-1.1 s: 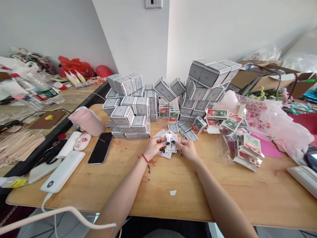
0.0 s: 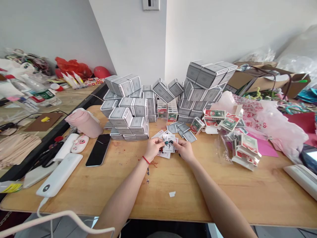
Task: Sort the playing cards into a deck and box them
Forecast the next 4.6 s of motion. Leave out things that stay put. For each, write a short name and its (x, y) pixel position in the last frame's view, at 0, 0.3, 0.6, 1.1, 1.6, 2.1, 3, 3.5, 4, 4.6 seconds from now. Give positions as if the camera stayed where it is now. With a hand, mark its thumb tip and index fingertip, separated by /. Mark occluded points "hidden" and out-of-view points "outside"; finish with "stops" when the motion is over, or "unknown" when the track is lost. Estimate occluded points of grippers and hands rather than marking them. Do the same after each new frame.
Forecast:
left hand: (167, 143)/(163, 144) (165, 141)/(163, 145) (163, 139)/(162, 146) (163, 139)/(162, 145) (163, 140)/(164, 141) (161, 140)/(161, 140) (163, 141)/(161, 148) (165, 142)/(163, 149) (169, 145)/(168, 151) (168, 143)/(166, 150)
right hand: (173, 142)/(176, 149) (172, 141)/(176, 149) (172, 142)/(174, 150) (171, 142)/(174, 150) (170, 143)/(175, 151) (172, 142)/(169, 144) (174, 140)/(171, 137) (174, 140)/(171, 137) (175, 141)/(173, 140) (176, 139)/(169, 143)

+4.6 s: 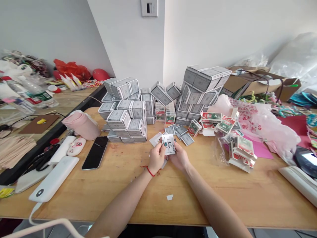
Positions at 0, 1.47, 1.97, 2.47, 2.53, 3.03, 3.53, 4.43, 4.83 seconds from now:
right hand: (173, 141)/(167, 145) (178, 140)/(173, 137) (178, 139)/(173, 139) (177, 138)/(174, 142) (176, 138)/(174, 142) (177, 138)/(173, 142) (177, 138)/(173, 142) (177, 138)/(173, 140) (177, 139)/(175, 146)

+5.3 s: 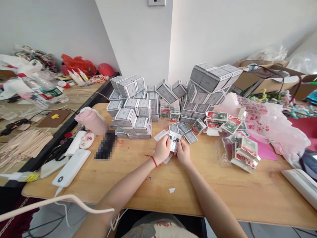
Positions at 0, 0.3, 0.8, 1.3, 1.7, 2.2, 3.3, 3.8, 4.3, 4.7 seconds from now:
left hand: (170, 139)/(171, 144) (157, 145)/(153, 153) (121, 141)/(113, 136) (112, 152)/(94, 146) (112, 155)/(98, 147) (111, 156)/(104, 148) (111, 156)/(105, 147) (121, 155)/(117, 147) (166, 142)/(167, 147) (168, 144)/(167, 152)
right hand: (177, 141)/(176, 145) (181, 139)/(180, 146) (182, 138)/(182, 145) (182, 138)/(182, 144) (182, 138)/(182, 144) (182, 138)/(182, 145) (182, 138)/(182, 145) (181, 138)/(181, 144) (173, 142)/(173, 147) (176, 142)/(174, 149)

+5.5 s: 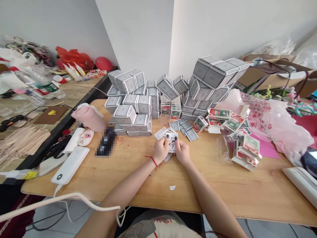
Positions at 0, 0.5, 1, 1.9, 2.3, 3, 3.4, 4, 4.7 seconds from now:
left hand: (168, 138)/(168, 145) (167, 139)/(169, 137) (167, 138)/(169, 135) (167, 139)/(169, 136) (168, 139)/(170, 136) (168, 140)/(170, 138) (167, 141)/(169, 139) (168, 140)/(169, 136) (167, 142)/(168, 141)
right hand: (176, 140)/(177, 149) (175, 141)/(174, 137) (174, 140)/(174, 135) (174, 140)/(173, 137) (175, 140)/(175, 137) (175, 142)/(174, 138) (175, 142)/(174, 139) (175, 141)/(174, 138) (175, 142)/(175, 141)

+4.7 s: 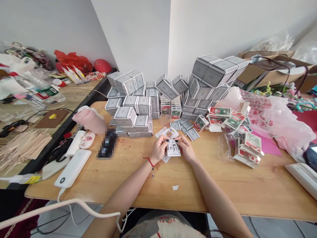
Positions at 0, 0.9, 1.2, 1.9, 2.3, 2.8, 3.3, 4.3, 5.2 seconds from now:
black smartphone: (107, 143) (107, 143) (107, 143) (107, 143) (109, 142) (109, 154) (111, 155) (111, 154) (109, 140)
left hand: (168, 142)/(170, 141) (167, 142)/(168, 139) (154, 149)/(152, 155) (133, 150)/(126, 155) (118, 147)/(99, 141) (116, 161)/(101, 153) (118, 163)/(110, 155) (118, 164)/(115, 159) (113, 152)/(103, 144)

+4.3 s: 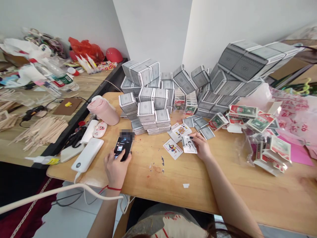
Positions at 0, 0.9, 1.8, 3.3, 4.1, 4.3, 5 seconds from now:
small stack of playing cards with joker on top: (189, 145) (189, 144) (188, 142) (186, 140) (190, 140) stops
black smartphone: (123, 145) (121, 131) stops
left hand: (129, 155)/(126, 150) (124, 143)/(115, 134) (122, 144)/(120, 139) stops
right hand: (191, 139)/(191, 137) (191, 139)/(191, 137) (191, 137)/(191, 135) (190, 135)/(191, 135) (193, 134)/(193, 131) (193, 134)/(194, 133) (197, 132)/(195, 124)

